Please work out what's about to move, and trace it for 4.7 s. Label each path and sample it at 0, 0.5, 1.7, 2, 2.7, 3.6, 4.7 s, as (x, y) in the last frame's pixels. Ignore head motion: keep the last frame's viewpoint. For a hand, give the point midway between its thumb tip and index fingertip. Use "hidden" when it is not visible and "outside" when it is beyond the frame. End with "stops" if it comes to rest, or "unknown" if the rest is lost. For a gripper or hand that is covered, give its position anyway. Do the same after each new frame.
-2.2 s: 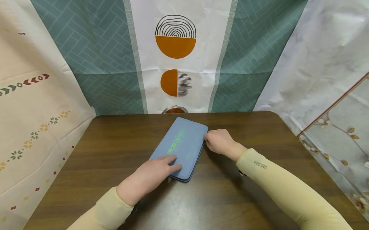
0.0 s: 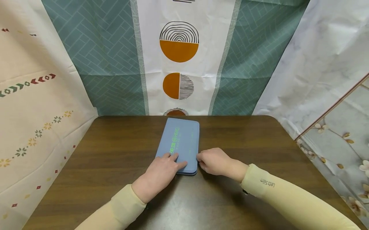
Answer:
blue zippered document case: (179, 144) (179, 145) (186, 146) (192, 147) (189, 146) (180, 152) (180, 153)
left hand: (177, 167) (177, 167) (192, 184) (196, 184) (197, 170) (193, 165) (195, 168)
right hand: (202, 164) (201, 174) (220, 165) (229, 156) (223, 141) (215, 145) (220, 164)

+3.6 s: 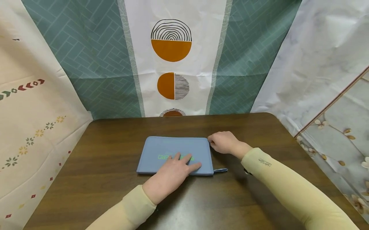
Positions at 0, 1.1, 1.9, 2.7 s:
right hand: (212, 145) (217, 166) (219, 170) (220, 172)

